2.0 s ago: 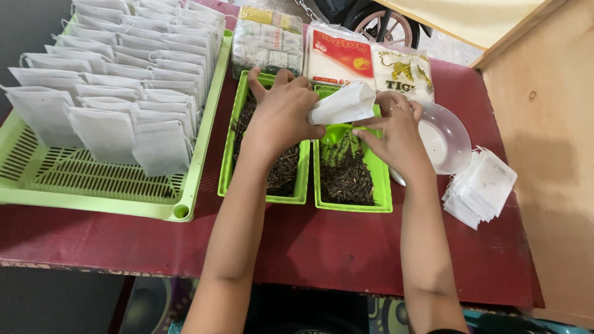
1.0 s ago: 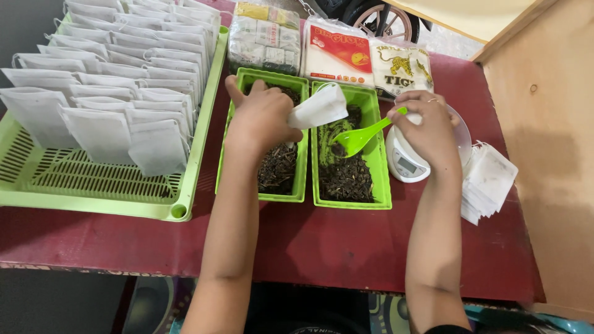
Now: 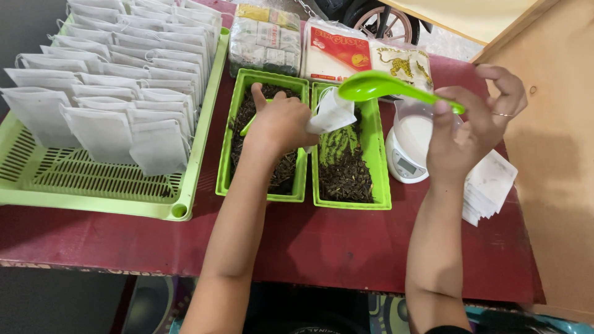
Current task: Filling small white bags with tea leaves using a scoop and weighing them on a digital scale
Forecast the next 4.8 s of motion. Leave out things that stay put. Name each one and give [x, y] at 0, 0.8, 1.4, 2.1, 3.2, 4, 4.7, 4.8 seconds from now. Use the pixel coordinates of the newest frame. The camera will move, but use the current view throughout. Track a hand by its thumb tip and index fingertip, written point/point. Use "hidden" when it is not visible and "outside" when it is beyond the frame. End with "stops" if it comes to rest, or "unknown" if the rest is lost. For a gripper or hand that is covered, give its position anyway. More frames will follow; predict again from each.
green plastic scoop: [397, 88] [359, 141] [358, 146] [398, 102] [371, 128] [350, 161] stops
small white drawstring tea bag: [331, 112] [326, 108] [327, 110] [325, 122] [323, 109] [349, 112] [368, 104] [370, 104]
left hand: [314, 141]/[297, 134] [312, 131]/[293, 126] [311, 131]/[293, 130] [292, 145]/[290, 140] [315, 132]/[300, 124] [337, 136]/[323, 128] [351, 137]/[343, 114] [350, 141]/[345, 116]
right hand: [444, 94]/[436, 91] [368, 131]/[370, 129] [373, 129]/[374, 129] [442, 90]/[437, 92] [391, 116]/[387, 118] [343, 140]/[346, 123] [385, 109]/[387, 110] [388, 108]/[387, 108]

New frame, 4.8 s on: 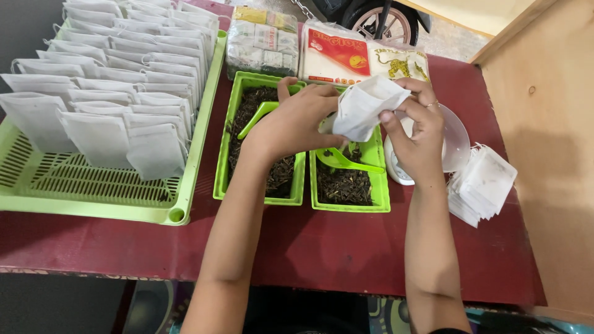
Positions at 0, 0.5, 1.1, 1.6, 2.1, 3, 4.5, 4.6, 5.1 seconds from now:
small white drawstring tea bag: [367, 107] [372, 89] [364, 93] [370, 97] [368, 107] [363, 106] [363, 114] [363, 116] [368, 133]
left hand: [346, 144]/[342, 118] [342, 132]/[333, 117] [345, 130]/[335, 117] [348, 125]/[345, 117] [344, 127]/[335, 123] [345, 115]/[335, 107] [320, 113]/[333, 93] [318, 113]/[358, 89] [348, 127]/[353, 125]
right hand: [384, 111]/[384, 111] [364, 122]/[367, 107] [353, 128]/[354, 113] [352, 127]/[348, 116] [348, 133]/[350, 104] [359, 122]/[353, 118] [370, 113]/[361, 126] [368, 108]/[366, 128] [368, 117]/[359, 129]

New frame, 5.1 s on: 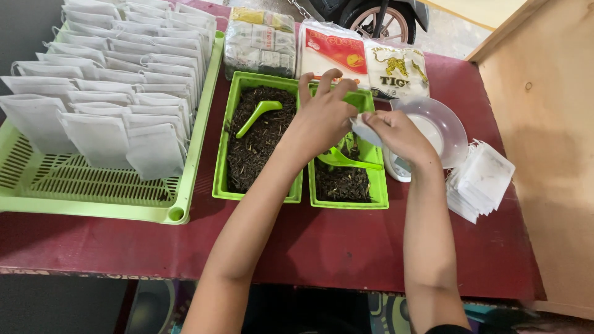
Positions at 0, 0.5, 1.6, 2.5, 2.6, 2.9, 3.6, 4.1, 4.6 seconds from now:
small white drawstring tea bag: [366, 131] [362, 124] [375, 88] [375, 111] [376, 113] [375, 109] [377, 102] [358, 95] [350, 94]
left hand: [347, 125]/[351, 123] [343, 124]/[346, 121] [356, 82]/[359, 96] [364, 146]/[358, 119] [363, 145]/[353, 124] [361, 140]/[357, 119] [360, 116]/[353, 116] [341, 106]/[337, 101] [329, 96]/[323, 94]
right hand: [366, 115]/[358, 127] [368, 111]/[364, 127] [384, 95]/[379, 86] [376, 115]/[386, 95] [379, 112]/[383, 95] [378, 113]/[380, 93] [370, 107]/[369, 100] [363, 102]/[359, 94] [362, 103]/[365, 101]

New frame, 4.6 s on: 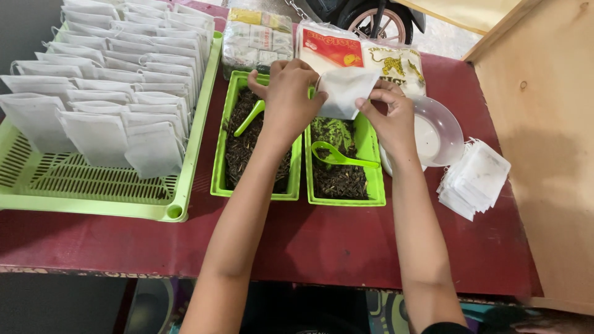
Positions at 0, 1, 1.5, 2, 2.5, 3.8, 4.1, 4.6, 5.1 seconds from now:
small white drawstring tea bag: [346, 92] [451, 94] [439, 105] [438, 105] [438, 105] [408, 78] [326, 60] [127, 86] [13, 130]
left hand: [325, 93]/[319, 91] [419, 82]/[423, 87] [421, 99]/[426, 85] [417, 85]/[410, 78] [424, 95]/[418, 88] [385, 67]/[385, 64] [304, 51]/[297, 56] [88, 66]/[81, 67] outside
right hand: [358, 100]/[361, 98] [461, 104]/[464, 103] [458, 118]/[454, 114] [473, 121]/[469, 115] [467, 112]/[465, 103] [427, 83]/[434, 85] [345, 65]/[351, 67] [150, 77]/[164, 78] [43, 125]/[40, 127]

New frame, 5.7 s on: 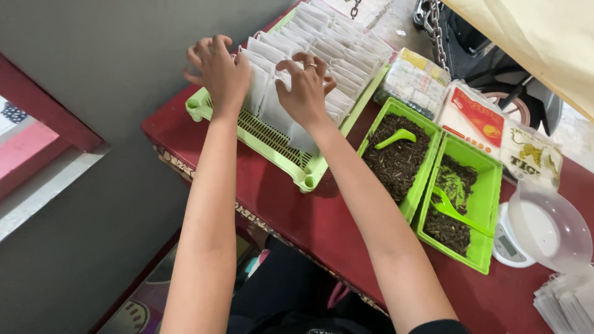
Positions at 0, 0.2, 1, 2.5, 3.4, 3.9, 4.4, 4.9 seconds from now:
small white drawstring tea bag: hidden hidden hidden outside [531, 143] [505, 133] [491, 146] [491, 155]
left hand: [234, 61]/[231, 50] [251, 59]/[249, 50] [493, 118]/[493, 106] outside [527, 128]/[513, 127] [514, 116]/[508, 115] [499, 140]/[496, 134] [499, 147]/[485, 139]
right hand: [282, 82]/[276, 72] [296, 81]/[291, 74] [514, 140]/[509, 135] outside [544, 141]/[543, 132] [530, 136]/[546, 117] [521, 137]/[512, 134] [500, 143]/[512, 146]

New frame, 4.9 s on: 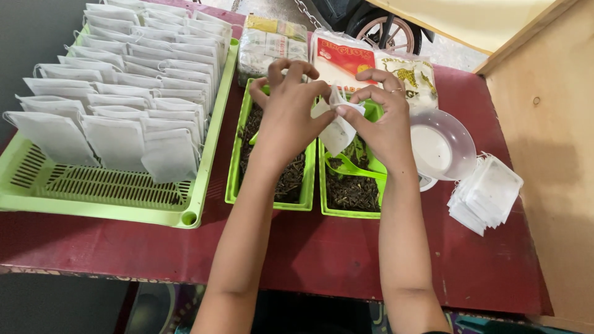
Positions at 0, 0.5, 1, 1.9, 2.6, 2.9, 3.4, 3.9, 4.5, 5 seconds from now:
small white drawstring tea bag: [337, 122] [334, 115] [343, 115] [339, 121] [356, 99] [355, 100] [365, 81] [360, 107] [362, 104] [356, 118]
left hand: [340, 111]/[325, 107] [326, 100]/[322, 98] [341, 107]/[334, 105] [347, 112]/[334, 110] [351, 109]/[341, 96] [340, 102]/[334, 101] [347, 96]/[341, 82] [337, 99]/[331, 97] [370, 139]/[345, 104] [343, 150]/[346, 112]
right hand: [339, 107]/[351, 106] [357, 99]/[367, 90] [352, 106]/[348, 101] [357, 107]/[361, 103] [368, 100]/[371, 97] [367, 100]/[373, 103] [360, 99]/[362, 92] [364, 106]/[368, 91] [370, 106]/[371, 99] [362, 127]/[366, 110]

